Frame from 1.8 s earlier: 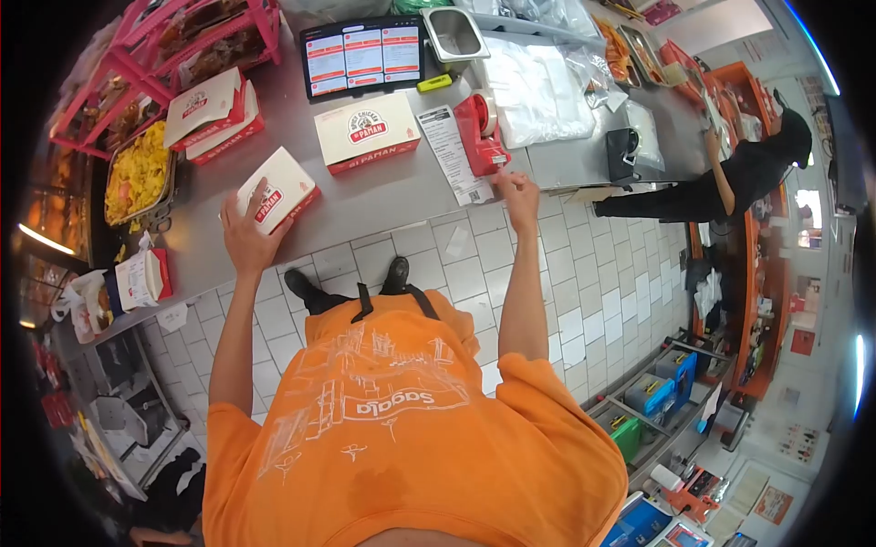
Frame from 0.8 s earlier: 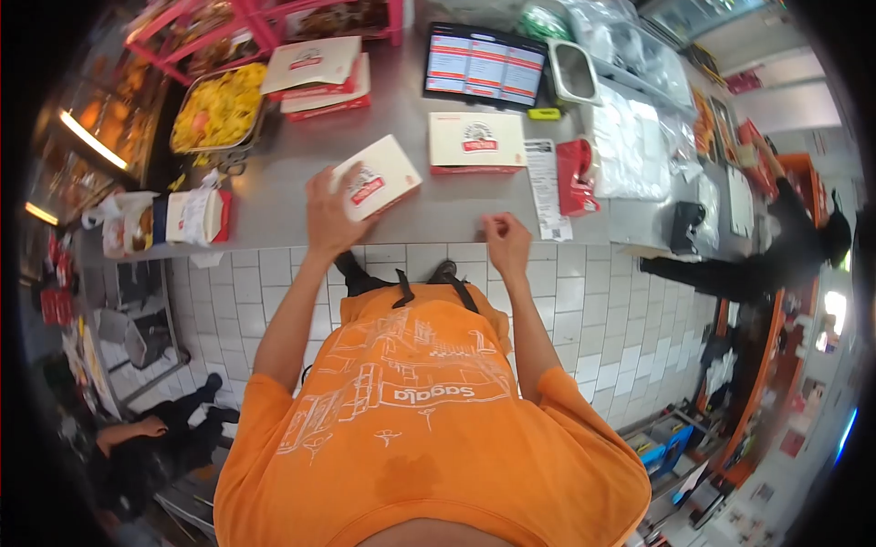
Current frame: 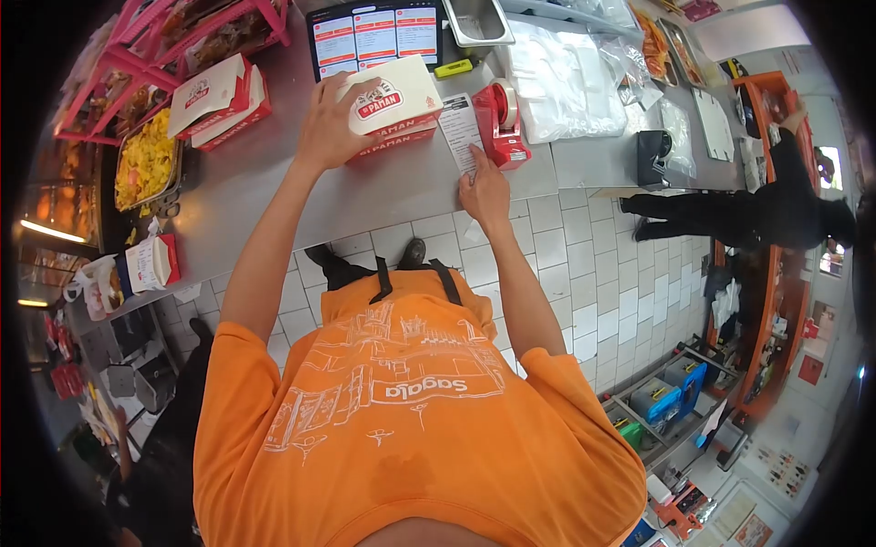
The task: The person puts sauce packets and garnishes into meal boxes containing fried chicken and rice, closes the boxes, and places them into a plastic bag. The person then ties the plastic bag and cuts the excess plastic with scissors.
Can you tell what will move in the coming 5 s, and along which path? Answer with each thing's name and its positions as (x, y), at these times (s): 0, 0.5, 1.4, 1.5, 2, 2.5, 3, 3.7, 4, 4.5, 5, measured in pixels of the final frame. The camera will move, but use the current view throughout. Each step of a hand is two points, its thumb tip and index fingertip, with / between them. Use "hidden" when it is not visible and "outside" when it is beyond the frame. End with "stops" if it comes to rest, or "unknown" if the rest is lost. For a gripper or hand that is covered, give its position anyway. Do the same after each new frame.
cream and red meal box: (211, 96) (211, 96) (243, 174) (252, 195) (246, 205) (258, 201) stops
clear packets of green garnish: hidden hidden hidden hidden outside outside (248, 200) (217, 115) (231, 95) hidden hidden
left hand: (373, 136)/(375, 81) (188, 158)/(176, 155) (168, 163)/(172, 155) (186, 179)/(189, 174) (185, 188)/(192, 192) (194, 177)/(200, 181) (184, 190)/(193, 182) (194, 111)/(197, 92) (181, 109)/(187, 103) (118, 110)/(117, 105) (93, 121)/(98, 115)
right hand: (469, 176)/(472, 155) (308, 168)/(315, 132) (277, 165)/(279, 154) (289, 174)/(289, 165) outside outside (247, 190)/(241, 187) (221, 114)/(208, 110) (232, 105)/(222, 103) (227, 100)/(233, 96) (271, 127)/(281, 120)

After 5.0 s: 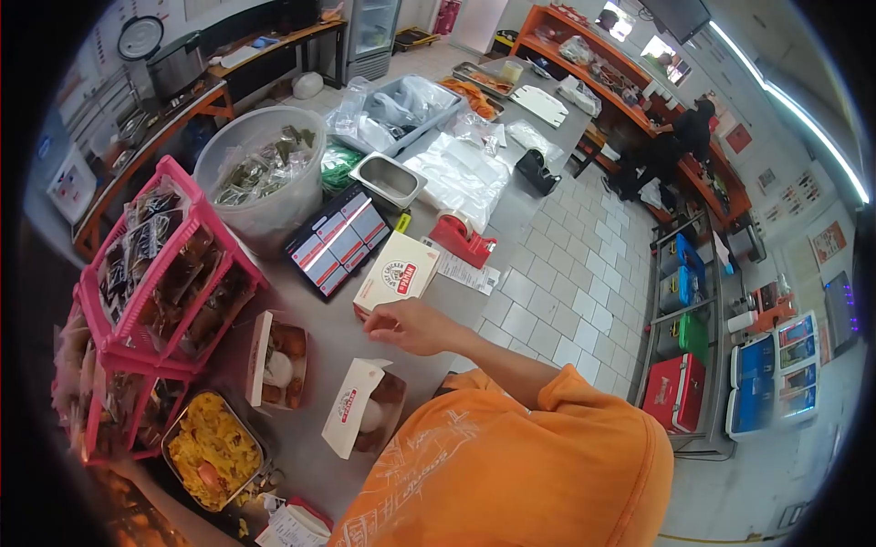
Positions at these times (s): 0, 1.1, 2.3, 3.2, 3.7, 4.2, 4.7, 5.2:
orange and green sauce sachets: hidden (344, 440) (351, 417) (332, 402) stops
left hand: (108, 430)/(108, 423) (349, 436)/(337, 438) (339, 443)/(332, 442) (120, 413)/(108, 414) (353, 419)/(342, 408) (171, 446)/(166, 442) (129, 414)/(107, 396) (100, 410)/(91, 408)
right hand: (375, 335)/(372, 328) (342, 392)/(335, 391) (356, 416)/(346, 400) (331, 402)/(322, 403) (377, 399)/(362, 395) (368, 378)/(363, 373) (399, 352)/(398, 348) (367, 365)/(366, 360)

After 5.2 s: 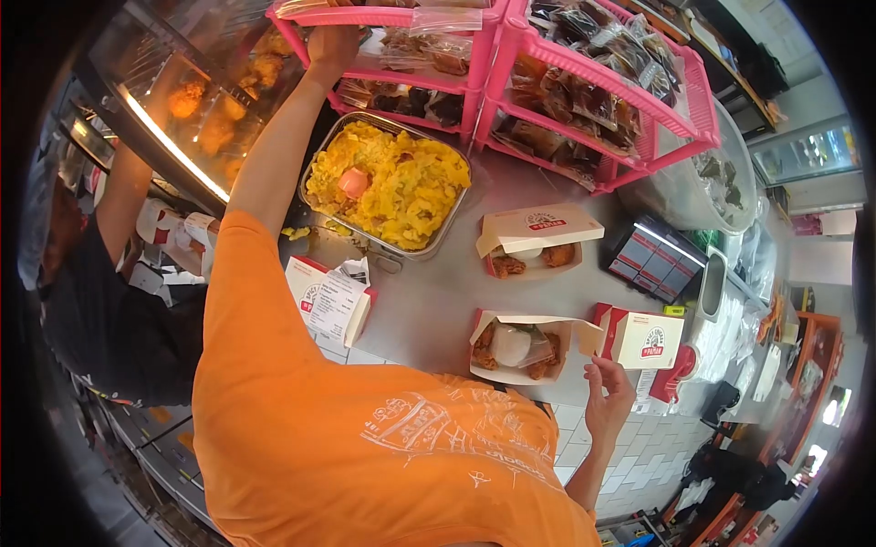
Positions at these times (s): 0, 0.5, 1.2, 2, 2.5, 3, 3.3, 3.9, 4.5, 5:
cream and red meal box: (521, 347) (521, 347) (521, 347) (521, 347) (521, 347) (521, 347) (521, 347) (523, 351) (518, 370) (524, 352)
bunch of orange and green sauce sachets: hidden (368, 40) hidden hidden hidden (445, 233) (558, 241) (532, 239) stops
left hand: (349, 24)/(344, 12) (363, 35)/(359, 16) (370, 53)/(373, 24) (390, 14)/outside (369, 4)/outside (457, 241)/(438, 246) (541, 259)/(559, 249) (469, 338)/(488, 317) (497, 392)/(516, 353) (502, 374)/(534, 361)
right hand: (593, 366)/(594, 360) (584, 371)/(586, 367) (575, 371)/(576, 367) (574, 367)/(575, 363) (570, 366)/(572, 362) (608, 297)/(613, 275) (590, 215)/(584, 194) (573, 354)/(581, 332) (533, 395)/(563, 363) (534, 392)/(535, 367)

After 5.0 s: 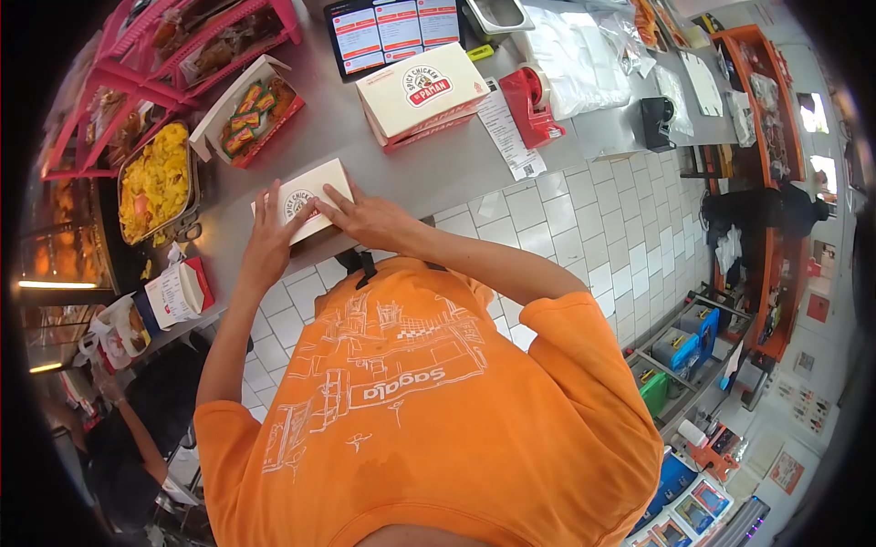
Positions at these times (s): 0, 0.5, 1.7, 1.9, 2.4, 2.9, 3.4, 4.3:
cream and red meal box: (307, 202) (323, 183) (320, 180) (309, 183) (423, 82) (415, 80) stops
cream and red meal box: (250, 114) (250, 114) (250, 114) (250, 114) (250, 114) (269, 154) (277, 188) (289, 199)
left hand: (301, 237)/(311, 202) (337, 210)/(319, 175) (329, 209)/(300, 179) (320, 218)/(289, 185) (373, 110)/(355, 67) (233, 183)/(217, 183) (244, 224)/(239, 201) (295, 227)/(291, 192)
right hand: (348, 230)/(322, 206) (552, 113)/(548, 125) (363, 215)/(379, 208) (418, 219)/(428, 218) (355, 216)/(359, 208) (311, 145)/(316, 127) (328, 181)/(306, 161) (333, 205)/(309, 184)

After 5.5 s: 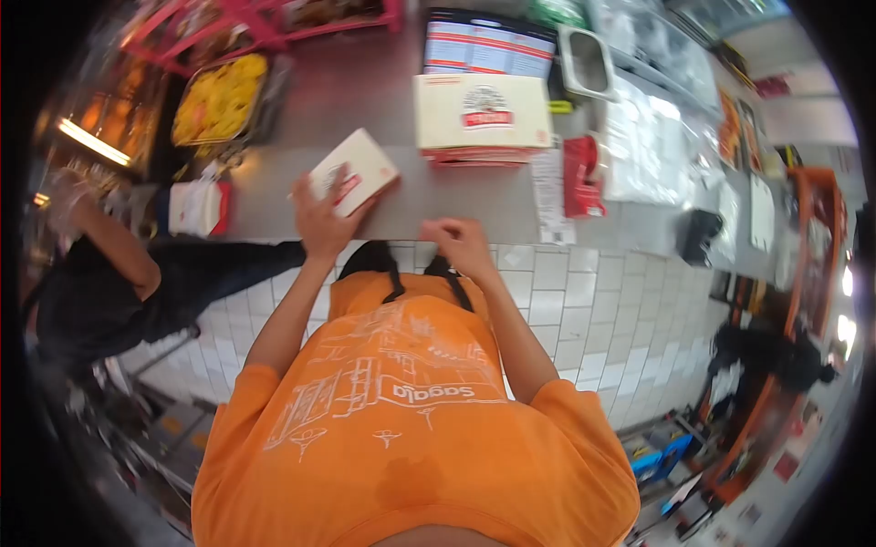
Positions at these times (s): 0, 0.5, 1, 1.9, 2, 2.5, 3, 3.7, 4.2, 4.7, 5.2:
clear plastic bag: hidden hidden hidden (643, 178) (645, 178) (647, 175) (660, 175) (758, 312) (729, 282) (672, 313) (540, 349)
left hand: (369, 201)/(347, 165) (339, 198)/(332, 168) (446, 256)/(449, 246) (636, 172)/(645, 158) (641, 174)/(650, 159) (638, 187)/(652, 160) (648, 179)/(656, 155) (710, 283)/(709, 265) (671, 260)/(677, 261) (606, 306)/(616, 311) (555, 321)/(551, 323)
right hand: (430, 224)/(432, 236) (378, 220)/(397, 213) (652, 200)/(651, 198) (646, 184)/(647, 172) (647, 191)/(648, 178) (649, 183)/(650, 178) (676, 177)/(675, 174) (814, 295)/(811, 281) (797, 238)/(786, 225) (758, 324)/(746, 316) (659, 365)/(665, 353)

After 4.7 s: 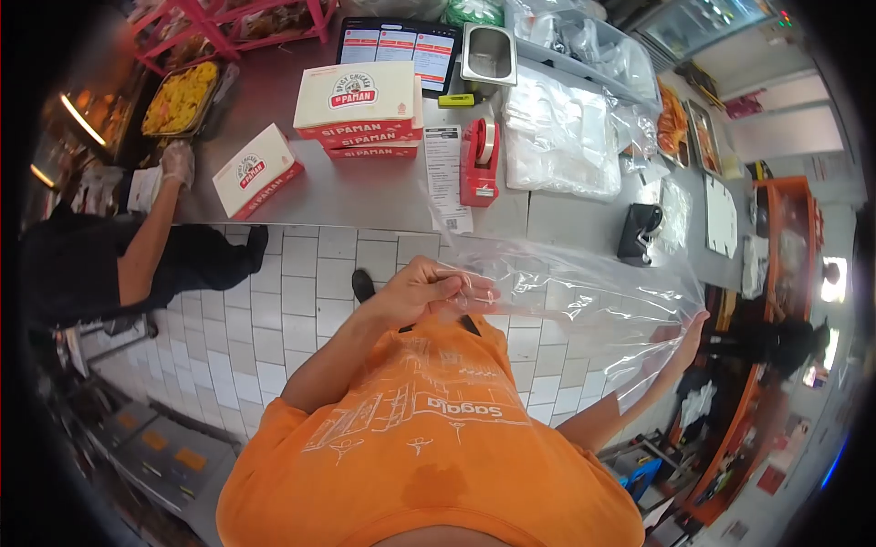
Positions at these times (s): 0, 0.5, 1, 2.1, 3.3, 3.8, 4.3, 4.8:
cream and red meal box: (257, 172) (257, 172) (257, 172) (257, 172) (191, 162) (215, 148) (261, 151) (153, 160)
clear plastic bag: (575, 294) (387, 316) (380, 274) (337, 276) (152, 157) (172, 179) (177, 200) (138, 180)
left hand: (458, 267)/(480, 279) (397, 283)/(401, 289) (239, 263)/(233, 269) (253, 309)/(234, 293) (149, 221)/(151, 186) (118, 245)/(97, 233) (104, 233)/(97, 217) (123, 208)/(110, 180)
right hand: (705, 312)/(692, 307) (544, 347)/(555, 334) (570, 263)/(571, 276) (428, 274)/(431, 249) (188, 155)/(187, 152) (202, 154)/(232, 134) (238, 161)/(264, 153) (330, 122)/(295, 66)

